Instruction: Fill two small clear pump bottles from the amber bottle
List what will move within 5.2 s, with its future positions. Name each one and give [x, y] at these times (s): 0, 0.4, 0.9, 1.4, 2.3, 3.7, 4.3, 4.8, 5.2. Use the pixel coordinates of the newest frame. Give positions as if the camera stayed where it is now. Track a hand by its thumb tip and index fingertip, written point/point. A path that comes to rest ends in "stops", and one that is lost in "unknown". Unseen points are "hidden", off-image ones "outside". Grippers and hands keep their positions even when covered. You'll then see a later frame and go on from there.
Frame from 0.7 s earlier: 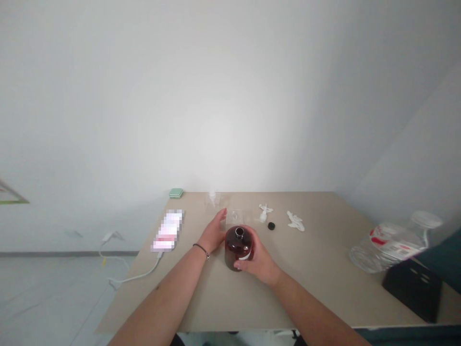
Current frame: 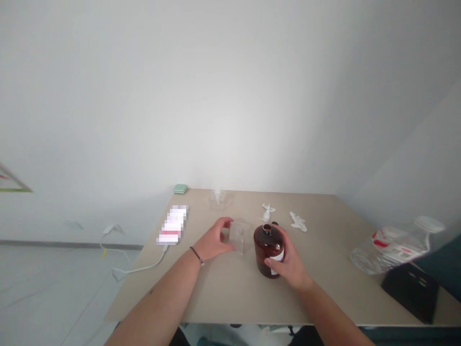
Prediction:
amber bottle with white label: [269, 251] [271, 242] [270, 242] [269, 241] [268, 239] stops
left hand: [234, 248]/[232, 221] [237, 254]/[236, 225] [238, 256]/[238, 225] [239, 259]/[239, 227] stops
right hand: [265, 257]/[269, 225] [268, 258]/[268, 225] [271, 258]/[265, 225] [271, 256]/[262, 225] [272, 253]/[260, 223] stops

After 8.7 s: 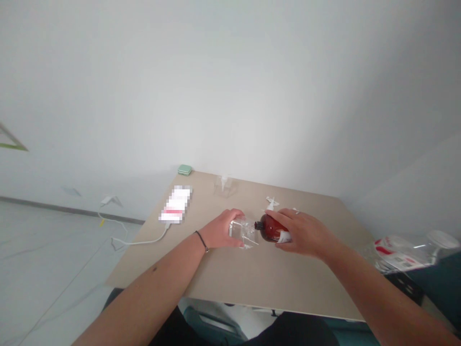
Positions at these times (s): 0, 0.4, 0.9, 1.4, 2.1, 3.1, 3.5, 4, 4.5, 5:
amber bottle with white label: [274, 229] [272, 229] [273, 229] [272, 228] [272, 229] [271, 228] [275, 241] [271, 245] [266, 244] [264, 245]
small clear square bottle: [243, 231] [243, 231] [243, 231] [243, 232] [243, 231] [242, 230] [240, 220] [238, 218] stops
left hand: [244, 247]/[245, 217] [244, 248]/[244, 217] [244, 247]/[244, 217] [244, 247]/[244, 216] [243, 247]/[245, 217] [242, 244]/[244, 214] [238, 231]/[237, 207] [235, 229]/[236, 205] [236, 226]/[234, 204] [236, 224]/[235, 201]
right hand: [278, 241]/[266, 213] [277, 241]/[265, 213] [277, 242]/[266, 213] [277, 241]/[265, 213] [276, 241]/[265, 212] [270, 242]/[269, 211] [268, 245]/[278, 217] [265, 248]/[276, 221] [262, 253]/[274, 226] [283, 217]/[282, 209]

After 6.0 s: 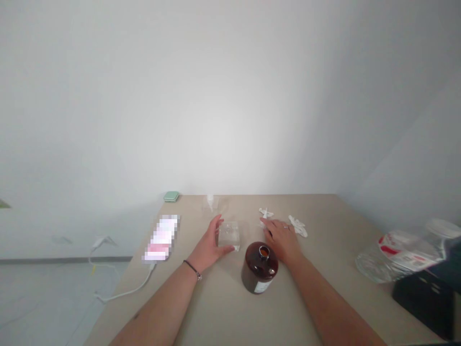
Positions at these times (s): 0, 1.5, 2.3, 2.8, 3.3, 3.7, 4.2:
amber bottle with white label: [259, 268] [261, 255] [247, 214] stops
right hand: [268, 229]/[262, 219] [261, 258]/[271, 219] [243, 214]/[255, 191] [290, 221]/[285, 217] [277, 230]/[270, 225] [283, 226]/[277, 221] [294, 227]/[290, 220]

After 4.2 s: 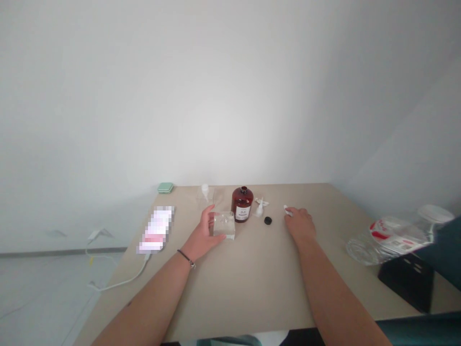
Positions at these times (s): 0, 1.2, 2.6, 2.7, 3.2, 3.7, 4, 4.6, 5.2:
small clear square bottle: [224, 225] [224, 236] [228, 233] stops
white pump head: [259, 210] [259, 210] [259, 210] [259, 210] [259, 210] [257, 208] [272, 196] [233, 214] [231, 225]
crumpled white tissue: [287, 210] hidden [230, 227] [232, 232] [283, 220] [287, 222] stops
left hand: [226, 235]/[214, 206] [229, 252]/[222, 211] stops
right hand: [289, 215]/[285, 209] [222, 237]/[217, 236] [237, 225]/[231, 206] [240, 229]/[235, 209] [287, 215]/[281, 206] [263, 209]/[258, 212] [267, 200]/[267, 193] [231, 219]/[232, 214] [228, 233]/[228, 221]

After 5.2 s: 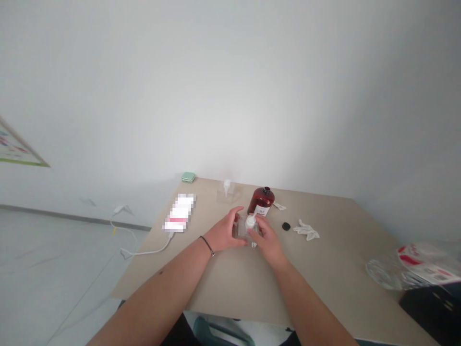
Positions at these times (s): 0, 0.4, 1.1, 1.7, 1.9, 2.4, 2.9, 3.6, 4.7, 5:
small clear square bottle: [244, 230] [247, 231] [247, 231] [247, 231] [246, 231] [246, 231] [250, 230] [244, 222] [248, 260] [252, 234]
white pump head: [250, 222] [253, 223] [255, 224] [255, 224] [255, 224] [256, 224] [261, 224] [251, 212] [257, 238] [266, 221]
crumpled white tissue: [307, 230] [307, 230] [307, 230] [307, 230] [307, 230] [307, 230] [307, 230] [302, 232] [263, 243] [268, 232]
left hand: [247, 245]/[243, 208] [247, 246]/[242, 208] [247, 245]/[241, 208] [247, 245]/[242, 208] [248, 245]/[242, 209] [250, 246]/[242, 208] [253, 239]/[241, 207] [248, 232]/[235, 205] [240, 238]/[252, 225] [245, 225]/[252, 220]
right hand: [248, 228]/[247, 217] [260, 227]/[256, 226] [259, 230]/[255, 224] [250, 226]/[247, 220] [249, 227]/[250, 223] [248, 226]/[246, 219] [249, 224]/[247, 218] [304, 237]/[296, 230] [266, 256]/[247, 228] [254, 232]/[258, 220]

